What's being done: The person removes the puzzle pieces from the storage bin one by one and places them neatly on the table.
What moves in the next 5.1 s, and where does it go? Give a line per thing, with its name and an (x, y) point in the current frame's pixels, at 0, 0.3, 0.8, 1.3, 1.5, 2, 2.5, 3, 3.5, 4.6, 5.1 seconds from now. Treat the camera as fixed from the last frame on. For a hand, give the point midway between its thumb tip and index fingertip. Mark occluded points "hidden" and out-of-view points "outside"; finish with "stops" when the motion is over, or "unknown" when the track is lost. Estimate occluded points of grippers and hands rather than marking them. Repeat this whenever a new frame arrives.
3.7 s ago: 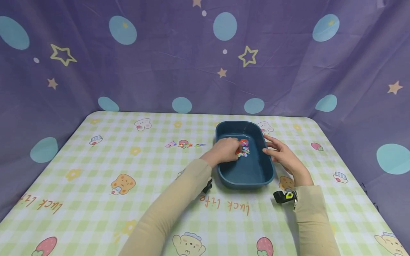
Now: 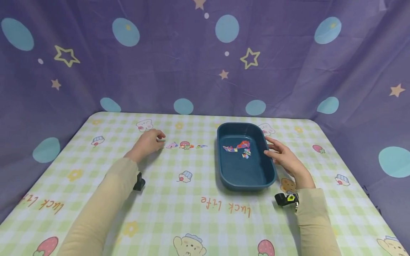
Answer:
small lavender-blue puzzle piece: (245, 156) (245, 156) (245, 156) (245, 156) (245, 156) (246, 157) (246, 158) (246, 160) (245, 160) (233, 144) (210, 136)
left hand: (160, 141) (171, 137) (203, 132) (231, 141) (239, 147) (244, 156) (243, 157) (242, 158) (240, 159) (228, 144) (206, 136)

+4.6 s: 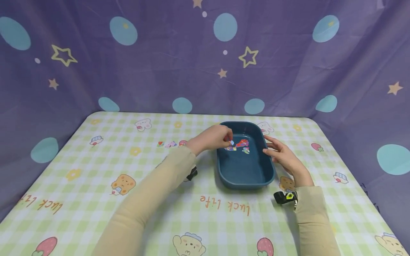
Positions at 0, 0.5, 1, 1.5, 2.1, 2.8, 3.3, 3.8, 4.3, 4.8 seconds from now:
small lavender-blue puzzle piece: (231, 143) (208, 135) (202, 147) (201, 152) stops
long purple puzzle piece: (230, 149) (230, 149) (230, 149) (230, 149) (230, 149) (230, 149) (230, 149) (233, 152) (236, 150) (238, 145)
left hand: (227, 143) (205, 135) (197, 148) (196, 153) (201, 140) (228, 146) (227, 151) (227, 150) (230, 150) (234, 145)

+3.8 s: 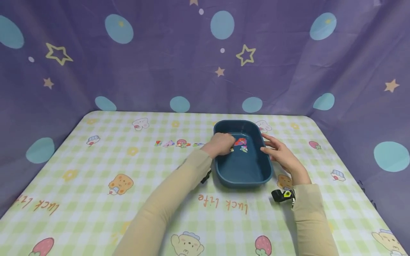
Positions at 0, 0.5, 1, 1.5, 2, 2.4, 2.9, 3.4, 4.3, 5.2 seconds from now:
long purple puzzle piece: (231, 150) (233, 149) (236, 143) (227, 135) (210, 136) (199, 145) (192, 149) (188, 151) hidden (183, 153)
left hand: (225, 148) (227, 148) (232, 143) (224, 136) (207, 137) (196, 145) (186, 149) (185, 151) (212, 136) (237, 148)

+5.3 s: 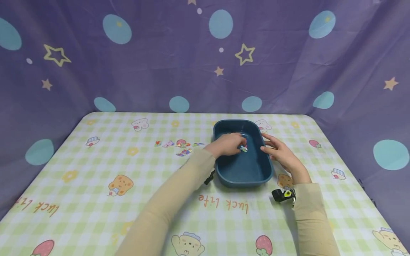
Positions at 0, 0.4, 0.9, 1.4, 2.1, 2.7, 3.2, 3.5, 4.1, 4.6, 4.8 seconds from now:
small green and white puzzle piece: (243, 149) (243, 149) (242, 152) (239, 149) (234, 145) (221, 141) (206, 141) (197, 144) (181, 148) (174, 151) (173, 152)
left hand: (238, 149) (241, 153) (235, 152) (231, 154) (228, 146) (217, 141) (204, 141) (194, 142) (177, 148) (170, 151) (169, 150)

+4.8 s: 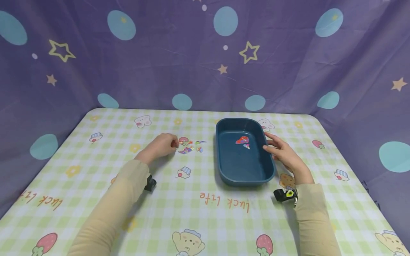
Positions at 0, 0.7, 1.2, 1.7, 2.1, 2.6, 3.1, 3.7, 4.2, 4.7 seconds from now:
small pale pink puzzle piece: (247, 146) (247, 146) (247, 146) (247, 146) (247, 146) (244, 152) (243, 148) (242, 143) (230, 139) (204, 134)
left hand: (172, 148) (196, 132) (227, 133) (243, 143) (243, 149) (240, 152) (239, 152) (238, 143) (226, 140) (200, 134)

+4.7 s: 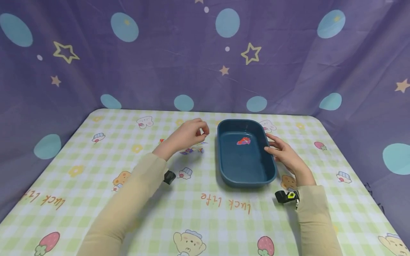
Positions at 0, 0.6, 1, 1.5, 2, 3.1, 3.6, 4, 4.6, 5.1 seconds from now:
small pale pink puzzle piece: (206, 134) (181, 141) (172, 147) (169, 148) stops
left hand: (202, 135) (177, 141) (169, 146) (165, 149) (166, 143) (222, 135) (236, 143) (241, 145) stops

